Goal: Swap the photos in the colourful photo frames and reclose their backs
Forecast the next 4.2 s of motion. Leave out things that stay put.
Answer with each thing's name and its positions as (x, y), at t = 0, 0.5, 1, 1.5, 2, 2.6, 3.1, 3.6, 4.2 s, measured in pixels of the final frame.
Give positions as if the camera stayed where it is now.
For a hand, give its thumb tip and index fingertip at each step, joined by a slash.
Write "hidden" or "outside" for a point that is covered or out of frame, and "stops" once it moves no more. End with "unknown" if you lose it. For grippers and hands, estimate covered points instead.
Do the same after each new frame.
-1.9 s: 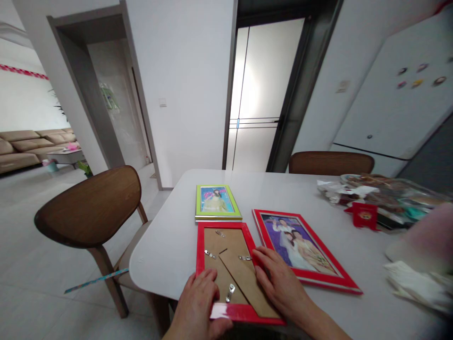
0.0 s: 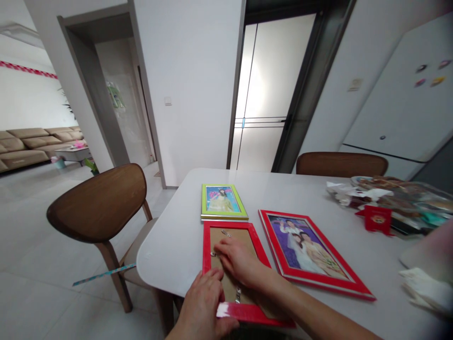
red photo frame with couple photo: (236, 267) (236, 267) (247, 245) (301, 231) (311, 244) stops
lime green photo frame: (223, 202) (223, 202) (223, 202) (223, 202) (223, 202) (224, 201) (223, 229) (240, 277) (232, 272)
larger brown backing board with stand: hidden hidden hidden hidden hidden hidden hidden (240, 277) (232, 270)
photo of girl in yellow dress: (222, 200) (222, 200) (222, 200) (222, 200) (222, 200) (223, 200) (222, 228) hidden hidden
left hand: (231, 330)/(227, 303) (234, 331)/(228, 298) (245, 295)/(238, 286) (288, 253)/(264, 231) (290, 279)/(287, 252) (230, 223)/(226, 210) (235, 256)/(233, 239) (214, 267)/(203, 242) (205, 277)/(200, 248)
right hand: (221, 253)/(218, 255) (226, 226)/(226, 228) (276, 247)/(265, 244) (328, 232)/(317, 218) (332, 240)/(322, 229) (254, 242)/(251, 227) (254, 237)/(246, 232) (215, 322)/(208, 311) (254, 261)/(246, 261)

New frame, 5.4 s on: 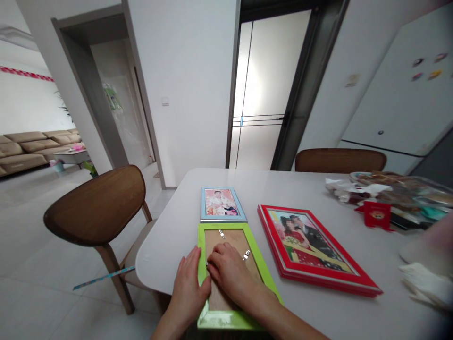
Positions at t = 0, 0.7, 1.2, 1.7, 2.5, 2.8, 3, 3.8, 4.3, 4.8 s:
larger brown backing board with stand: (232, 269) (225, 273) (229, 277) (233, 274) (204, 269) (200, 270) (167, 262) (146, 268) stops
photo of girl in yellow dress: hidden hidden hidden hidden hidden (235, 266) (235, 266) (233, 272) (219, 268) (200, 265)
left hand: (203, 277)/(201, 249) (204, 278)/(201, 250) (204, 277)/(200, 250) (204, 276)/(200, 249) (196, 248)/(201, 252) (186, 251)/(189, 258) (159, 249)/(162, 255) (221, 292)/(220, 262) (235, 300)/(231, 256) unknown
right hand: (209, 263)/(208, 269) (223, 234)/(221, 234) (229, 260)/(217, 244) (234, 289)/(228, 276) (236, 265)/(229, 250) (243, 278)/(235, 275) (245, 277)/(242, 284) (258, 257)/(251, 228) (247, 245)/(250, 219) (255, 257)/(249, 240)

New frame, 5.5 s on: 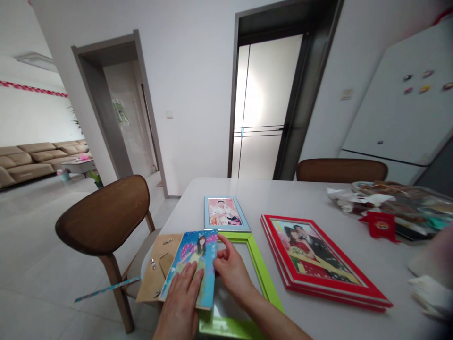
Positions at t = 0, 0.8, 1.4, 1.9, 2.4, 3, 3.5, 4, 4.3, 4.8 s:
larger brown backing board with stand: (162, 265) (162, 265) (162, 265) (162, 265) (172, 265) (189, 253) (234, 268) (237, 271) stops
photo of girl in yellow dress: (193, 267) (240, 278) (239, 274) (234, 270) (234, 269) (234, 269) hidden hidden hidden hidden
left hand: (186, 308)/(203, 272) (210, 277)/(203, 257) (224, 312)/(223, 281) (218, 294)/(221, 271) (153, 300)/(163, 270) (175, 289)/(180, 267) (228, 313)/(229, 290) (231, 338)/(226, 306) unknown
right hand: (214, 260)/(216, 235) (254, 262)/(244, 244) (254, 256)/(245, 244) (243, 258)/(247, 243) (200, 281)/(199, 263) (205, 290)/(200, 260) (256, 307)/(248, 288) (253, 265)/(248, 266) (255, 268)/(248, 267) (241, 320)/(234, 321)

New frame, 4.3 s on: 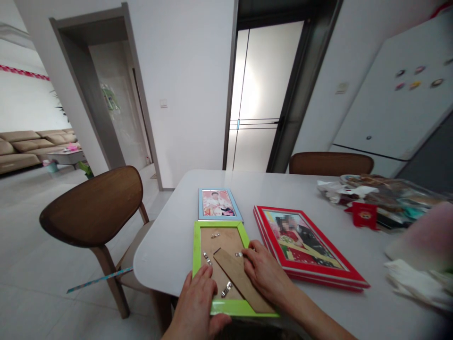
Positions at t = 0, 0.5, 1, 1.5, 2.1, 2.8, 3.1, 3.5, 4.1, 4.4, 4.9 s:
lime green photo frame: (226, 264) (226, 265) (226, 266) (226, 265) (227, 269) (253, 239) (297, 232) (300, 237) (303, 241) stops
light blue photo frame: (218, 205) (218, 205) (218, 205) (218, 205) (218, 205) (218, 205) (218, 205) (218, 205) (220, 225) (223, 260) (210, 243)
photo of girl in yellow dress: hidden hidden hidden hidden hidden (255, 235) (297, 229) (301, 235) (303, 238) stops
pink photo of person in white: (217, 203) (217, 203) (217, 203) (217, 203) (217, 203) (217, 203) (217, 203) (217, 203) (220, 223) (223, 256) hidden
right hand: (246, 257)/(240, 256) (232, 306)/(225, 307) (212, 264)/(207, 263) (216, 241)/(212, 239) (218, 222)/(219, 228) (271, 244)/(258, 240) (319, 227)/(310, 221) (323, 228)/(319, 221) (246, 257)/(244, 238) (250, 257)/(248, 240) (224, 260)/(221, 240)

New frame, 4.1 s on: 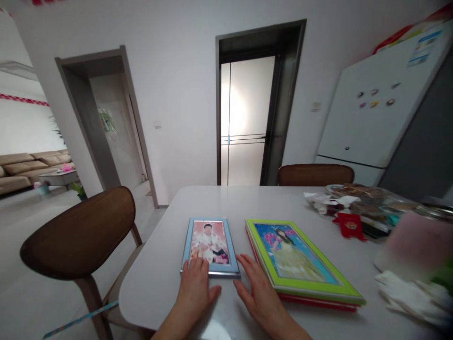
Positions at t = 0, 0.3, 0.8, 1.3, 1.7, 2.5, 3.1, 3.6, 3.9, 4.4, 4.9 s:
light blue photo frame: (210, 245) (213, 284) (197, 267) (205, 285) (203, 285) (205, 285) (209, 287) (209, 288) (206, 287) (207, 294) (213, 285)
smaller brown backing board with stand: hidden hidden (194, 266) (202, 284) (200, 284) (202, 284) (205, 286) (204, 287) (201, 286) (184, 281) (146, 292)
pink photo of person in white: (210, 243) (213, 280) hidden hidden hidden hidden hidden hidden hidden hidden (212, 282)
left hand: (216, 286)/(210, 262) outside/(231, 319) (183, 295)/(168, 267) (185, 333)/(179, 299) outside/(195, 320) outside/(192, 331) outside/(193, 329) outside/(194, 329) outside/(197, 327) (175, 283)/(176, 274) (131, 290)/(129, 281)
right hand: (237, 279)/(235, 257) (240, 279)/(238, 260) (212, 285)/(210, 262) (215, 313)/(208, 291) (204, 314)/(200, 316) (190, 274)/(189, 276) (222, 265)/(216, 267) (203, 254)/(200, 248) (210, 299)/(208, 276) (204, 285)/(199, 270) (238, 281)/(234, 260)

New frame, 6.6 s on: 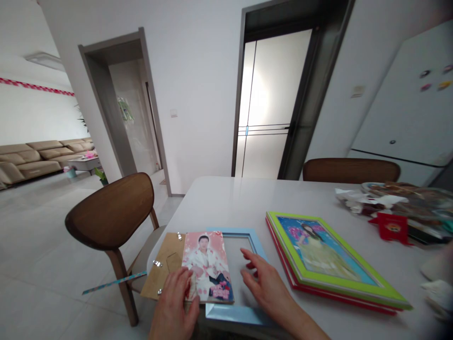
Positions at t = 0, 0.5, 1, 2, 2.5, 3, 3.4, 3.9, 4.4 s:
smaller brown backing board with stand: (169, 266) (169, 266) (169, 266) (180, 264) (229, 263) (244, 265) stops
pink photo of person in white: (206, 266) (207, 246) (243, 269) (239, 269) (248, 245) hidden hidden hidden hidden
left hand: (195, 295)/(196, 273) (206, 261)/(207, 245) (197, 283)/(193, 264) (164, 291)/(173, 277) (209, 294)/(221, 276) (238, 303)/(248, 298) (240, 330)/(238, 300) (231, 324)/(234, 302) (230, 326)/(231, 299)
right hand: (245, 270)/(240, 249) (230, 249)/(231, 233) (261, 253)/(255, 237) (238, 272)/(234, 256) (249, 289)/(241, 259) (264, 296)/(253, 273) (263, 283)/(251, 272) (260, 261)/(251, 260) (235, 268)/(225, 263)

